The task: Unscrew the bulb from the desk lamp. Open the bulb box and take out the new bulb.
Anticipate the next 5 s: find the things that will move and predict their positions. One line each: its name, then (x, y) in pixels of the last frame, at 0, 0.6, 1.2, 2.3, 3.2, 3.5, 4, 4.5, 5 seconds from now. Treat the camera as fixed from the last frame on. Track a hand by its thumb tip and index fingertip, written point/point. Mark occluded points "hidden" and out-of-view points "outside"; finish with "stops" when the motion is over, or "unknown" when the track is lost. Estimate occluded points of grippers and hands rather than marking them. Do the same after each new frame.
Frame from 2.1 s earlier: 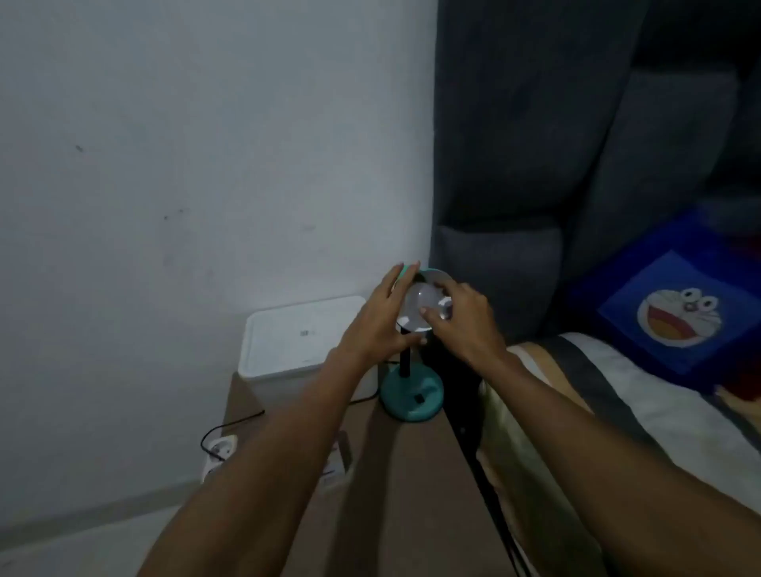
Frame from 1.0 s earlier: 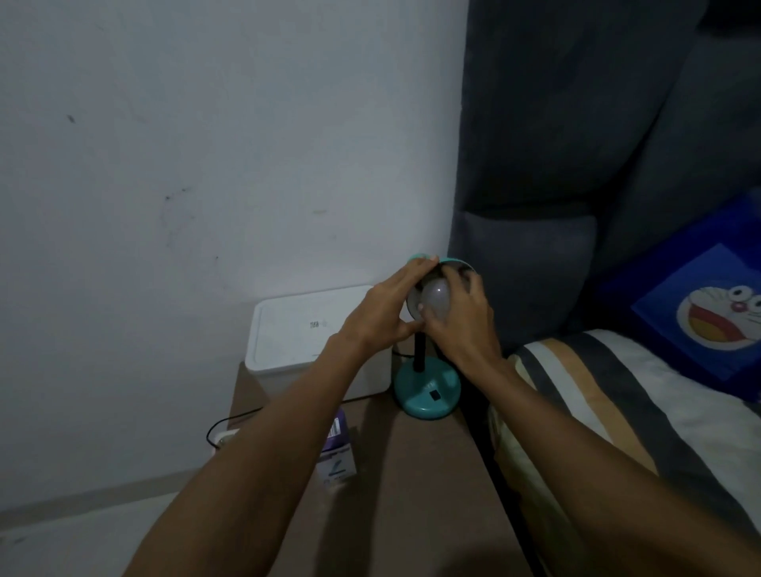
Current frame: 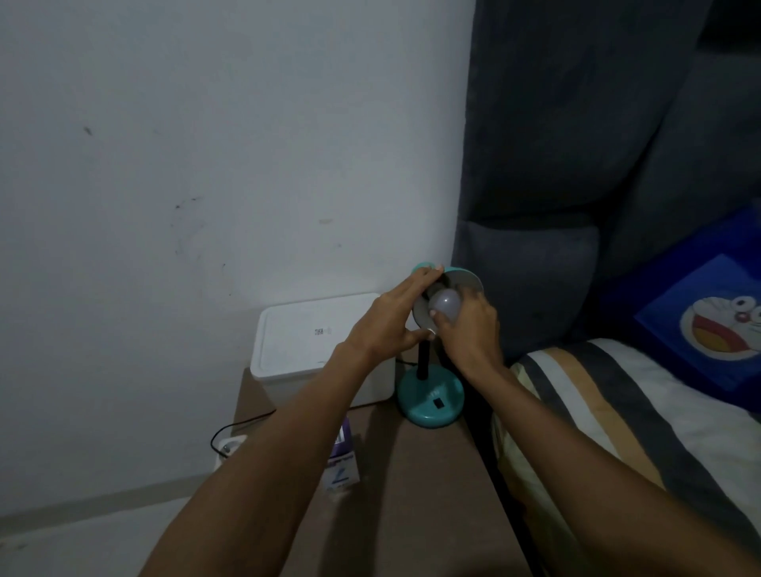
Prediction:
white light bulb: (445, 305) (445, 303) (443, 304) (449, 299) (452, 300) (485, 313) (389, 435) (358, 469) (347, 468)
left hand: (432, 336)/(433, 267) (435, 333)/(433, 268) (434, 333)/(432, 267) (434, 334)/(434, 266) (433, 333)/(429, 269) (430, 349)/(411, 265) (369, 444)/(324, 381) (359, 463)/(322, 412) (355, 469)/(315, 414)
right hand: (436, 308)/(456, 287) (433, 312)/(454, 285) (436, 317)/(455, 282) (438, 300)/(447, 279) (434, 311)/(450, 277) (459, 319)/(482, 284) (397, 395)/(411, 360) (378, 421)/(394, 429) (369, 421)/(380, 398)

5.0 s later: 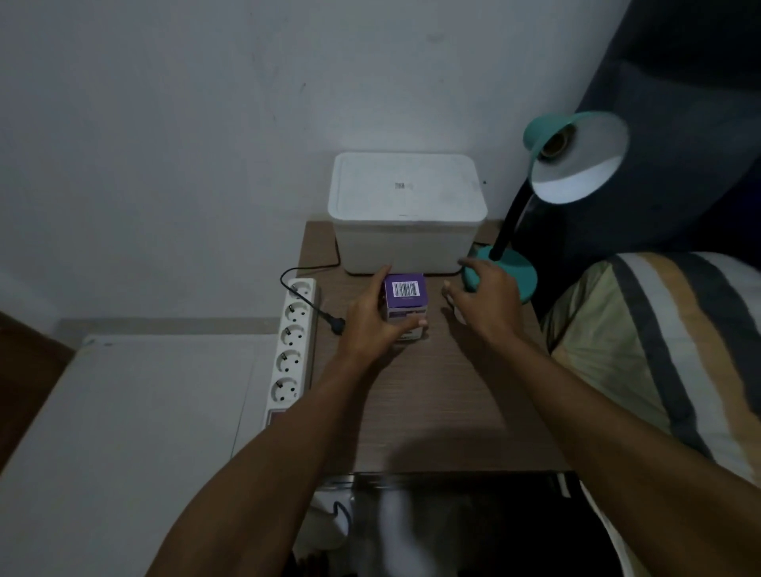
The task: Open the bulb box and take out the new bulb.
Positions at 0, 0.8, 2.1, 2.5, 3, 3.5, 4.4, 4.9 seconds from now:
white light bulb: hidden hidden hidden hidden hidden (400, 288) (443, 301) (448, 307)
right hand: (447, 282)/(460, 263) (412, 303)/(405, 287) (400, 286)/(392, 283) (399, 294)/(387, 289) (396, 289)/(392, 285) (393, 287)/(395, 274) (445, 234)/(432, 253) (424, 253)/(424, 267)

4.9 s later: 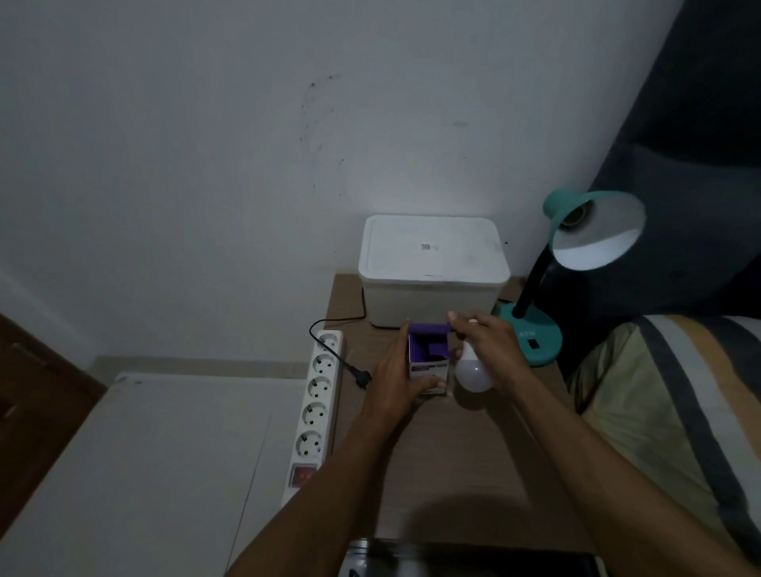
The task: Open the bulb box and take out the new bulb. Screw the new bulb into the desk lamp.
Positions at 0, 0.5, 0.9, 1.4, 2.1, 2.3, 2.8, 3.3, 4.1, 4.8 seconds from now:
white light bulb: (473, 368) (471, 393) (471, 391) (523, 329) (624, 253) (623, 237) (609, 230) stops
purple and white bulb box: (429, 359) (430, 361) (432, 361) (446, 374) stops
left hand: (448, 381)/(421, 328) (443, 382)/(415, 322) (438, 381)/(419, 327) (476, 365)/(437, 282) (580, 280)/(592, 184) (581, 264)/(591, 188) (577, 267)/(590, 190) (578, 269)/(587, 192) (571, 267)/(586, 193) (571, 267)/(589, 191)
right hand: (450, 313)/(449, 326) (440, 354)/(452, 346) (440, 355)/(453, 346) (518, 289)/(515, 281) (619, 221)/(614, 230) (595, 246)/(621, 226) (585, 243)/(613, 207) (599, 226)/(624, 209) (597, 229)/(622, 218) (601, 220)/(625, 210)

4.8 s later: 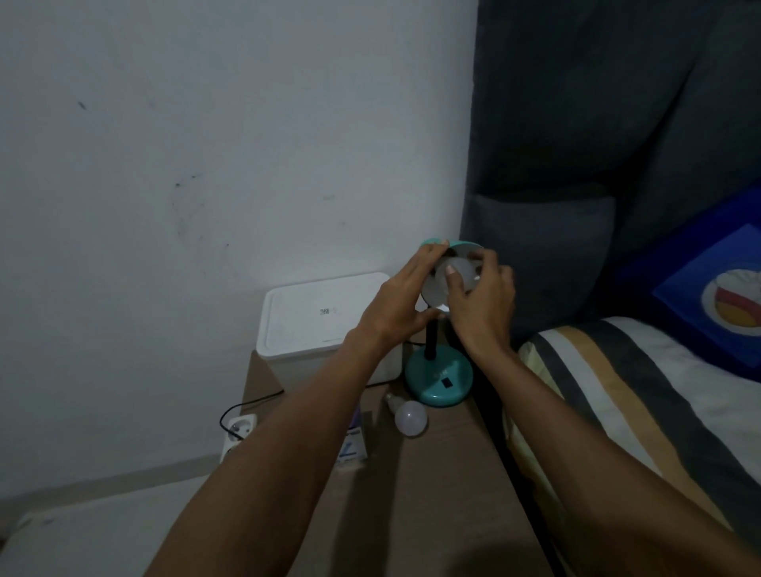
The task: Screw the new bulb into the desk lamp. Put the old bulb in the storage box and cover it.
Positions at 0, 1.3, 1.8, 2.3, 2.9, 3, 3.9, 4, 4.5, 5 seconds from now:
white storage box lid: (327, 312) (327, 312) (327, 312) (327, 312) (327, 312) (327, 312) (327, 312) (327, 312) (324, 313) (317, 299)
left hand: (445, 311)/(439, 244) (446, 311)/(438, 246) (444, 311)/(436, 246) (445, 308)/(436, 246) (443, 309)/(436, 247) (443, 308)/(435, 246) (335, 325)/(284, 285) (325, 336)/(266, 298) (314, 352)/(280, 311) (305, 344)/(261, 298)
right hand: (450, 269)/(470, 256) (460, 264)/(473, 277) (449, 265)/(473, 267) (432, 285)/(469, 257) (431, 282)/(453, 260) (431, 280)/(454, 262) (333, 296)/(363, 266) (329, 319)/(370, 281) (332, 350)/(379, 302) (323, 334)/(378, 287)

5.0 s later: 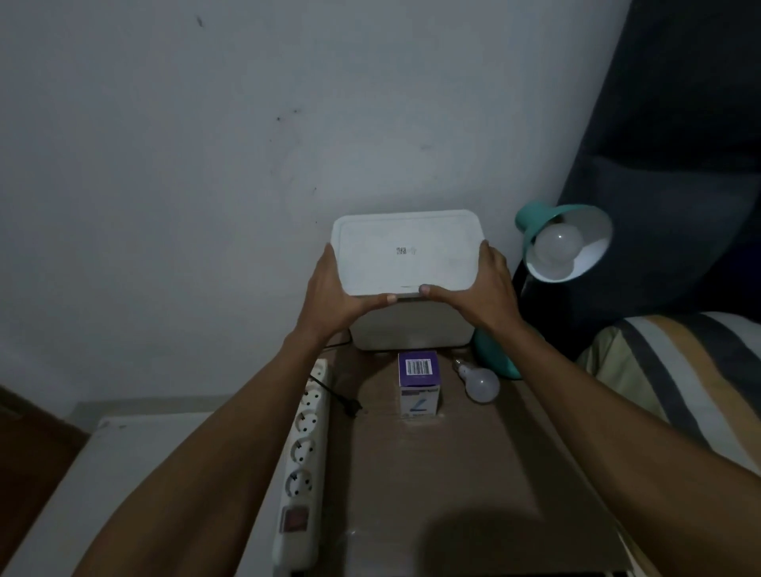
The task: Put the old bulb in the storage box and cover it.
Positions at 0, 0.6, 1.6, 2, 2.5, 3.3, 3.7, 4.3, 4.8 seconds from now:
white light bulb: (479, 382) (479, 382) (479, 382) (479, 382) (476, 378) (469, 327) (417, 277) (416, 296) hidden
white storage box lid: (408, 252) (425, 379) (431, 492) stops
left hand: (396, 296)/(352, 245) (417, 467)/(347, 371) (420, 569)/(348, 489) (391, 460)/(342, 417) (390, 343)/(328, 295) (401, 297)/(363, 264) (404, 299)/(361, 267) (393, 293)/(342, 267) (382, 434)/(359, 422)
right hand: (418, 288)/(471, 247) (458, 440)/(523, 361) (462, 556)/(518, 487) (475, 469)/(508, 443) (465, 393)/(487, 371) (466, 339)/(482, 313) (415, 287)/(422, 258) (421, 280)/(427, 259) (487, 428)/(492, 402)

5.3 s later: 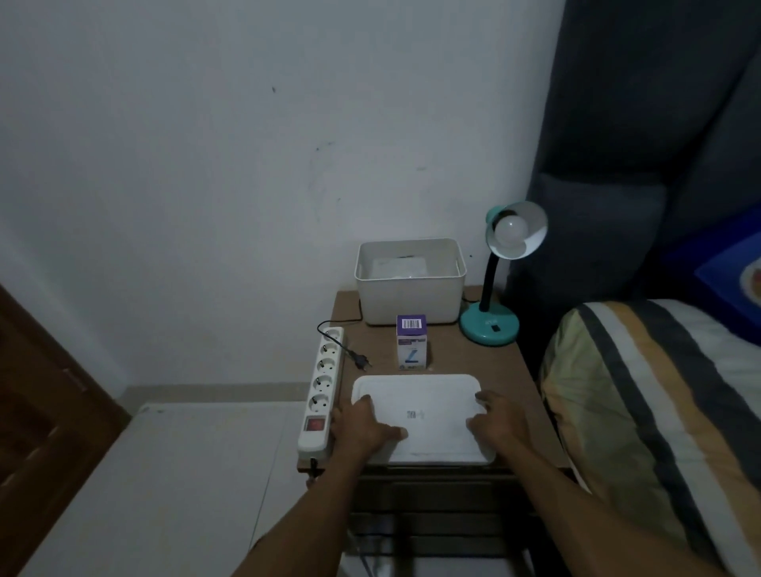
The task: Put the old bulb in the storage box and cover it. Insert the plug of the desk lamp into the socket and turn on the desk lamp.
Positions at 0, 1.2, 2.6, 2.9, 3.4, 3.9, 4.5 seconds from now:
white storage box lid: (420, 416) (410, 252) stops
black lamp plug with cord: (359, 359) (359, 359) (359, 359) (354, 353) (330, 327) (327, 340) (324, 342)
left hand: (407, 429)/(370, 404) (399, 262)/(366, 256) (344, 346)/(323, 333) (345, 369)/(330, 347) (346, 373)/(329, 342) (346, 371)/(322, 340) (345, 373)/(322, 342)
right hand: (470, 420)/(478, 396) (445, 255)/(459, 241) (351, 321)/(348, 320) (349, 359)/(350, 355) (326, 330)/(319, 323) (325, 345)/(322, 340) (323, 344)/(320, 341)

